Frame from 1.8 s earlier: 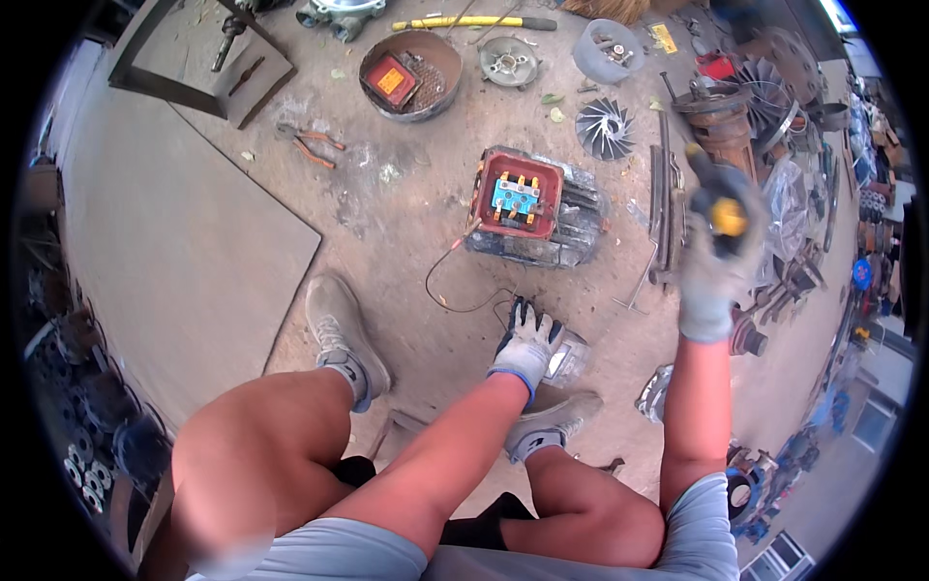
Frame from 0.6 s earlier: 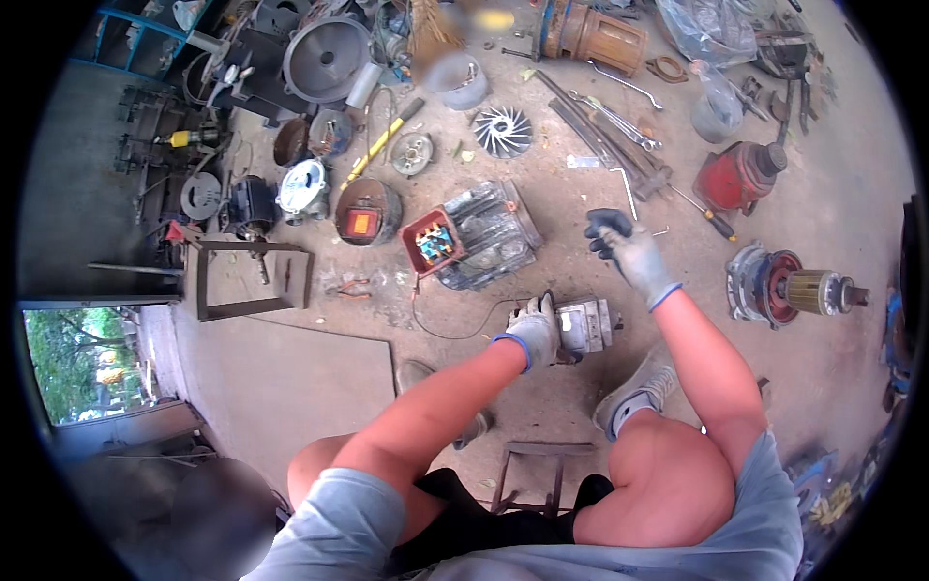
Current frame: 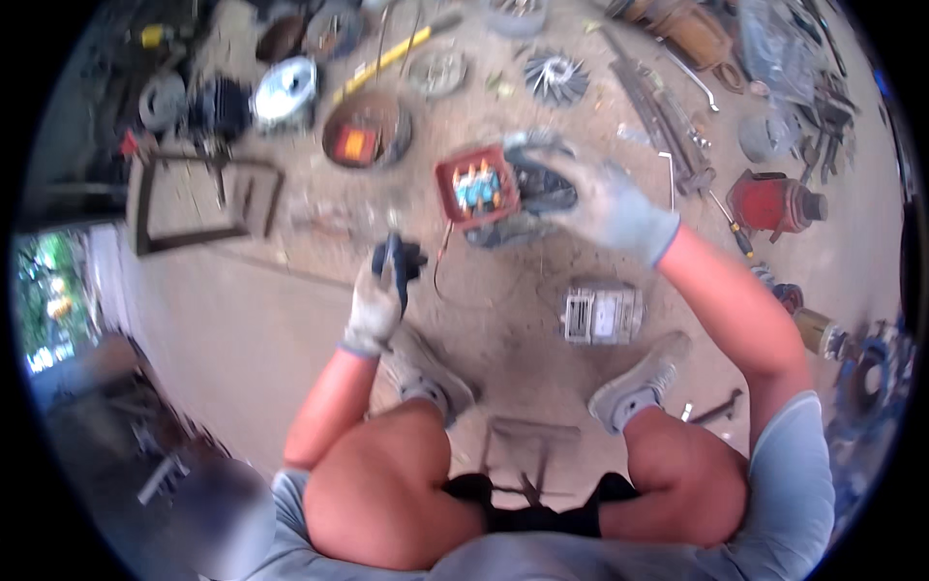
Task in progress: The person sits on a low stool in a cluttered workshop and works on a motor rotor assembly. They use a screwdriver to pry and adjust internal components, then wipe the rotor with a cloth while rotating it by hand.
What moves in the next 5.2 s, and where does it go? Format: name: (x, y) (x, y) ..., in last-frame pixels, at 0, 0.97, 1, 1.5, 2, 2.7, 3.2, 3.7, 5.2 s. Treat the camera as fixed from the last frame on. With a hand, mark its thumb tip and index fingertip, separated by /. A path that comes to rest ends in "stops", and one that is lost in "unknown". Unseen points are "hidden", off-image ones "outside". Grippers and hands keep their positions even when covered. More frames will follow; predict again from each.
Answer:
gray insulation tester with leads: (601, 314) (601, 314) (601, 314) (601, 314) (601, 314) (608, 315) (622, 316) (620, 313) (101, 206)
left hand: (393, 249)/(412, 245) (479, 318)/(493, 322) (487, 327)/(501, 331) (556, 335)/(565, 334) (620, 335)/(623, 316) (595, 341)/(618, 273) (604, 320)/(609, 280) (594, 328)/(613, 280) (104, 214)/(80, 188)
right hand: (541, 222)/(523, 170) (501, 197)/(496, 172) (499, 195)/(495, 171) (635, 263)/(634, 236) (653, 338)/(657, 316) (627, 355)/(628, 333) (634, 354)/(647, 316) (652, 379)/(672, 339) (609, 413)/(628, 332)

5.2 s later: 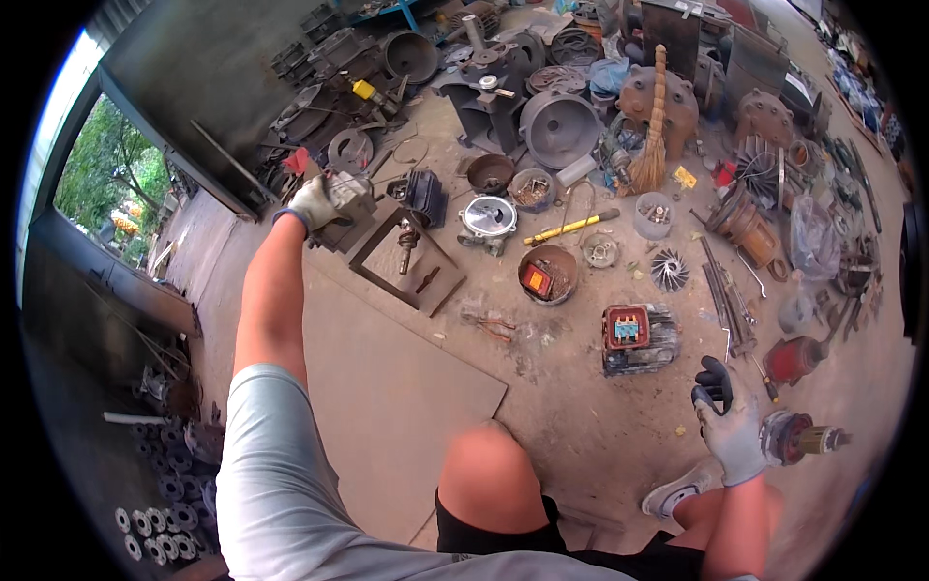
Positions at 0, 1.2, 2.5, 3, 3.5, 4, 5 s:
motor rotor assembly with end cover: (798, 437) (798, 437) (798, 437) (804, 437) (806, 440) (817, 446) (813, 439)
left hand: (346, 216)/(324, 177) (449, 318)/(446, 273) (820, 419)/(822, 397) (785, 394)/(785, 370) (794, 407)/(791, 384) (790, 415)/(788, 406) (794, 425)/(789, 413)
right hand: (699, 402)/(707, 363) (627, 478)/(644, 449) (831, 463)/(834, 459) (838, 443)/(833, 444) (847, 431)/(849, 441) (851, 428)/(851, 430) (844, 443)/(846, 442)

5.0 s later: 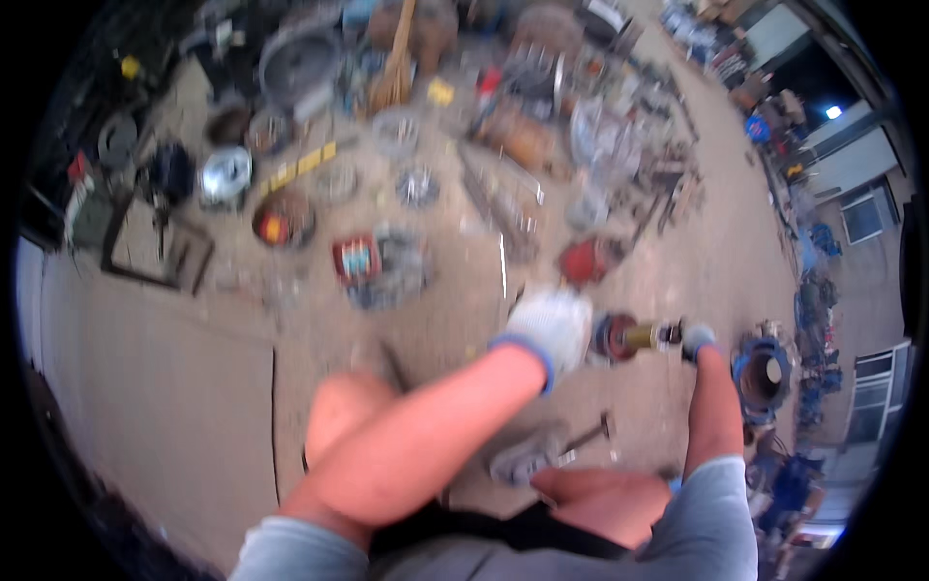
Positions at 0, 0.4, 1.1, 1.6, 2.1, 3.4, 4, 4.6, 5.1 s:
motor rotor assembly with end cover: (629, 337) (611, 342) (616, 356) (605, 370) (592, 347) (511, 382) (482, 392) stops
left hand: (577, 337)/(565, 325) (564, 353)/(550, 325) (542, 349)/(525, 336) (538, 368)/(515, 353) (557, 350)/(536, 337) (489, 391)/(487, 387) (477, 381)/(475, 377) (582, 313)/(584, 290) (573, 329)/(571, 297)
right hand: (673, 335)/(676, 334) (656, 326)/(654, 345) (634, 369)/(640, 382) (594, 404)/(589, 416) (603, 388)/(593, 408) (551, 404)/(561, 408) (500, 399)/(514, 399) (624, 350)/(612, 323) (656, 332)/(625, 324)

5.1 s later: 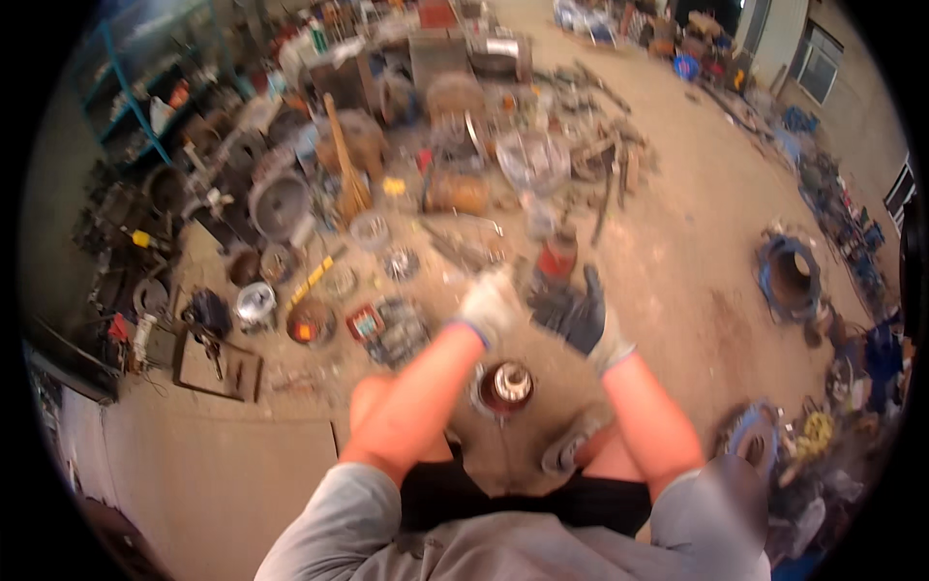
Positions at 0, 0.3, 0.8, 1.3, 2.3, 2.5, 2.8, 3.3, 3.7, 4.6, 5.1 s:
L-shaped socket wrench: (502, 297) (502, 297) (502, 297) (512, 303) (597, 332) (573, 375) (559, 378) (540, 364) (543, 365) (527, 356) (531, 370)
left hand: (533, 297)/(526, 275) (471, 293)/(456, 280) (434, 325)/(417, 303) (474, 322)/(455, 309) (508, 311)/(502, 314) (481, 337)/(475, 342) (485, 356)/(484, 354) (500, 367)/(501, 364) (513, 379)/(512, 369) stops
right hand: (598, 268)/(566, 274) (566, 300)/(571, 302) (498, 324)/(505, 319) (535, 314)/(538, 316) (599, 358)/(591, 360) (575, 380)/(577, 384) (550, 383)/(555, 387) (537, 379)/(544, 381) (541, 382)/(549, 383) (534, 365)/(545, 357) (539, 383)/(548, 381)

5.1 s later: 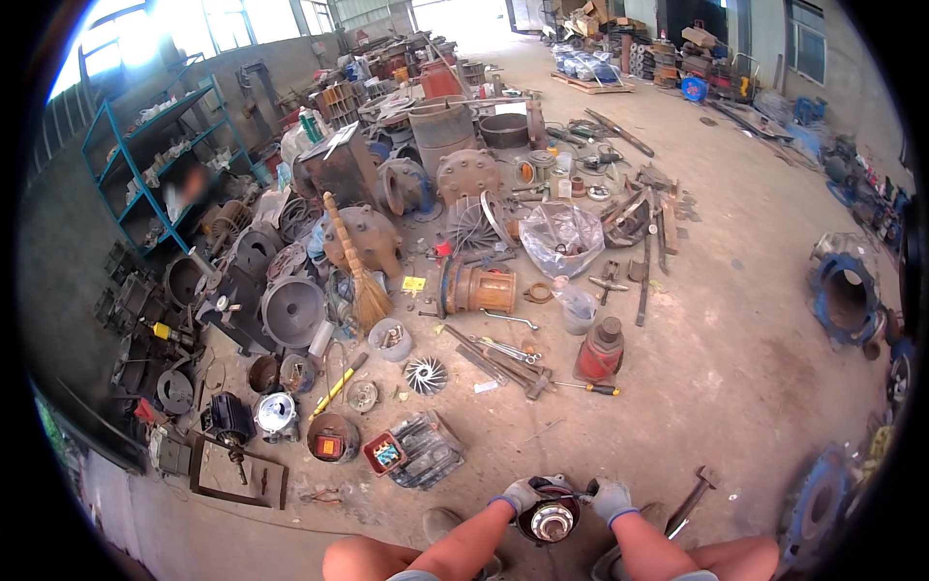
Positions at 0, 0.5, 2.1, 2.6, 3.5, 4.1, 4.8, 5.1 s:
motor rotor assembly with end cover: (549, 516) (555, 517) (562, 517) (591, 514) stops
L-shaped socket wrench: (572, 494) (573, 492) (596, 472) (597, 454) hidden hidden (610, 487) (606, 490)
left hand: (557, 497)/(558, 487) (561, 495)/(564, 486) (565, 499)/(561, 483) (597, 494)/(597, 477) (471, 512)/(464, 486) (552, 483)/(562, 474) (575, 471)/(582, 469) (586, 478)/(588, 474)
right hand: (584, 498)/(594, 494) (584, 488)/(595, 480) (656, 443)/(651, 436) (624, 414)/(615, 411) (628, 482)/(624, 481) (620, 460)/(618, 449) (628, 494)/(629, 489) (624, 494)/(626, 490)

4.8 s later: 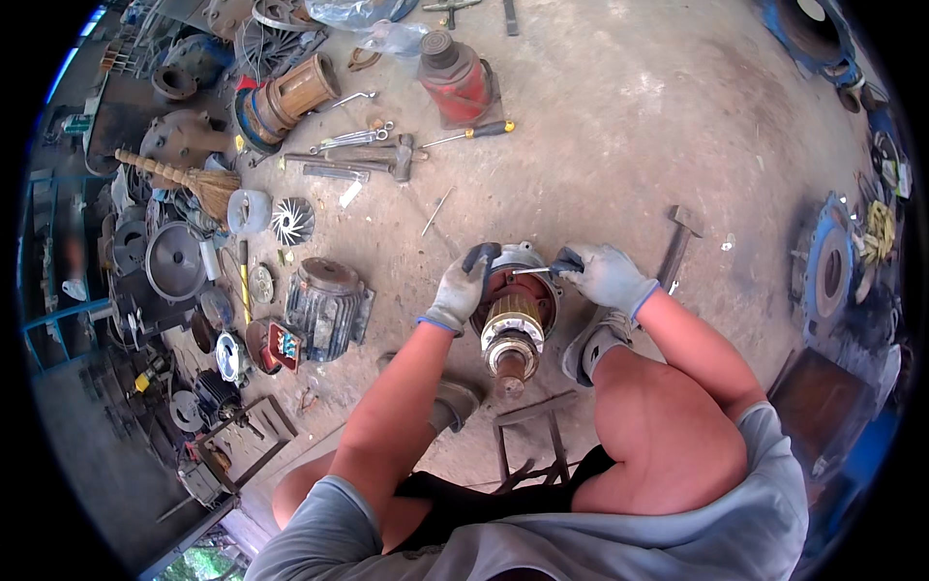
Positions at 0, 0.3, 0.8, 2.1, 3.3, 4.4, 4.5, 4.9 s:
L-shaped socket wrench: (534, 270) (533, 273) (541, 268) (568, 248) (546, 237) (527, 245) (516, 242) (500, 261)
left hand: (482, 258)/(492, 249) (501, 261)/(504, 252) (519, 279)/(512, 259) (527, 280)/(526, 256) (511, 282)/(507, 264) stops
right hand: (564, 275)/(564, 264) (560, 273)/(562, 263) (561, 269)/(562, 255) (623, 216)/(613, 209) (604, 174)/(587, 171) (562, 161)/(558, 154) (518, 152)/(514, 150) (460, 199)/(463, 182)

